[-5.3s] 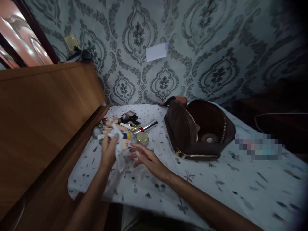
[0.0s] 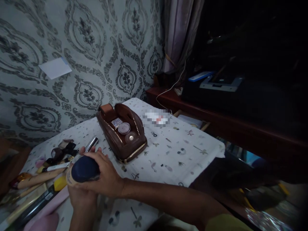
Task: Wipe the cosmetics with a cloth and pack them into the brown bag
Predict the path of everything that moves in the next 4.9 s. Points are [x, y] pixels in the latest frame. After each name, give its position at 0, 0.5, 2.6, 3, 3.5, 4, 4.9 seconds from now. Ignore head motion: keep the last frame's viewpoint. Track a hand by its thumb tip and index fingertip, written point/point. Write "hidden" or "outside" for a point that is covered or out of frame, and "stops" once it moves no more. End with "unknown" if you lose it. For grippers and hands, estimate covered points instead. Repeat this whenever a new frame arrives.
white wiping cloth: [69, 171] [84, 184] hidden [82, 191] [71, 166] [84, 166] [77, 171]
peach bottle with navy cap: [84, 171] [84, 169] [86, 171] [83, 170] [85, 169] [94, 168] [88, 169]
left hand: [73, 163]/[83, 151] [92, 167]/[82, 158] unknown
right hand: [72, 192]/[81, 154] [75, 185]/[80, 152] [73, 194]/[82, 156] [75, 186]/[80, 158] [82, 182]/[84, 158] [90, 181]/[88, 160] [80, 186]/[87, 161]

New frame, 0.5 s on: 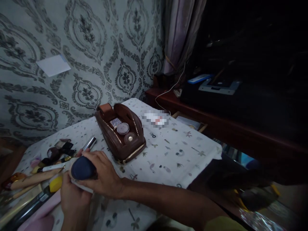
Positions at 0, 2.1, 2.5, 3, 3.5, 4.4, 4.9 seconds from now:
white wiping cloth: [81, 185] hidden [79, 193] [68, 166] [82, 167] [74, 172] [75, 170]
peach bottle with navy cap: [82, 169] [84, 172] [80, 171] [83, 170] [91, 168] [86, 170] [87, 168]
right hand: [72, 186]/[78, 153] [70, 196]/[80, 157] [72, 187]/[78, 158] [79, 183]/[82, 158] [87, 182]/[86, 160] [77, 188]/[85, 161] [81, 181]/[85, 160]

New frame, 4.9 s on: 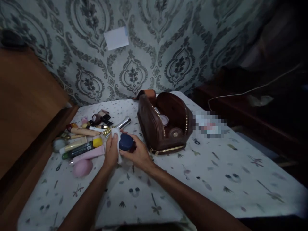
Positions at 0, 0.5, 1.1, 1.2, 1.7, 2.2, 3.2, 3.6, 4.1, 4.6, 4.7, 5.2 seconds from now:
white wiping cloth: [116, 140] [112, 140] [114, 139] [113, 139] [112, 139] [114, 139] [110, 138] [119, 142] [111, 139] [111, 138] [114, 139] [115, 143]
peach bottle with navy cap: [126, 143] [121, 145] [124, 139] [123, 139] [124, 141] [124, 142] [119, 146] [127, 141] [122, 144] [125, 142] [127, 139] [123, 143]
left hand: [116, 132]/[122, 131] [113, 131]/[113, 127] [118, 135]/[119, 129] [115, 134]/[118, 130] [115, 137]/[118, 130] [117, 136]/[121, 134] [105, 133]/[113, 144] [125, 144]/[122, 133] [113, 133]/[115, 141] [118, 140]/[118, 143] [121, 141]/[120, 140] [111, 136]/[119, 138]
right hand: [119, 151]/[124, 135] [117, 153]/[120, 136] [122, 144]/[127, 132] [121, 146]/[126, 130] [124, 141]/[128, 137] [126, 140]/[125, 141] [122, 145]/[123, 143] [129, 138]/[130, 142] [118, 157]/[123, 135] [121, 151]/[128, 137] [125, 145]/[130, 136] [119, 150]/[125, 133]

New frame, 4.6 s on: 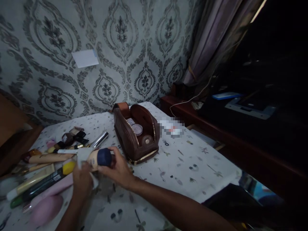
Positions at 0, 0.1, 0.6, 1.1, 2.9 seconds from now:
white wiping cloth: [85, 158] [88, 158] [89, 162] [98, 181] [110, 176]
peach bottle with navy cap: [100, 158] [102, 155] [98, 160] [100, 150] hidden
left hand: [92, 158]/[93, 161] [96, 159]/[95, 157] [83, 155]/[94, 156] [91, 157]/[98, 166] [110, 166]/[109, 175]
right hand: [95, 170]/[104, 152] [99, 163]/[106, 151] [94, 170]/[99, 149] [99, 160]/[102, 133] unknown

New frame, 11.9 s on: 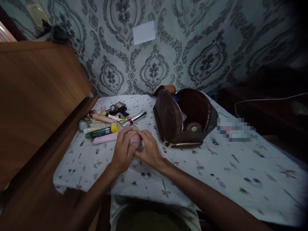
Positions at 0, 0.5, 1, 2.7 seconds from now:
white wiping cloth: hidden [122, 160] [125, 157] [138, 142]
pink round-topped container: [136, 140] [127, 142] [128, 143] [181, 96]
left hand: [132, 139]/[134, 130] [122, 127]/[130, 127] [125, 128]/[130, 129] [141, 122]/[145, 130]
right hand: [132, 144]/[133, 133] [126, 154]/[129, 133] [128, 151]/[129, 133] [174, 105]/[186, 85]

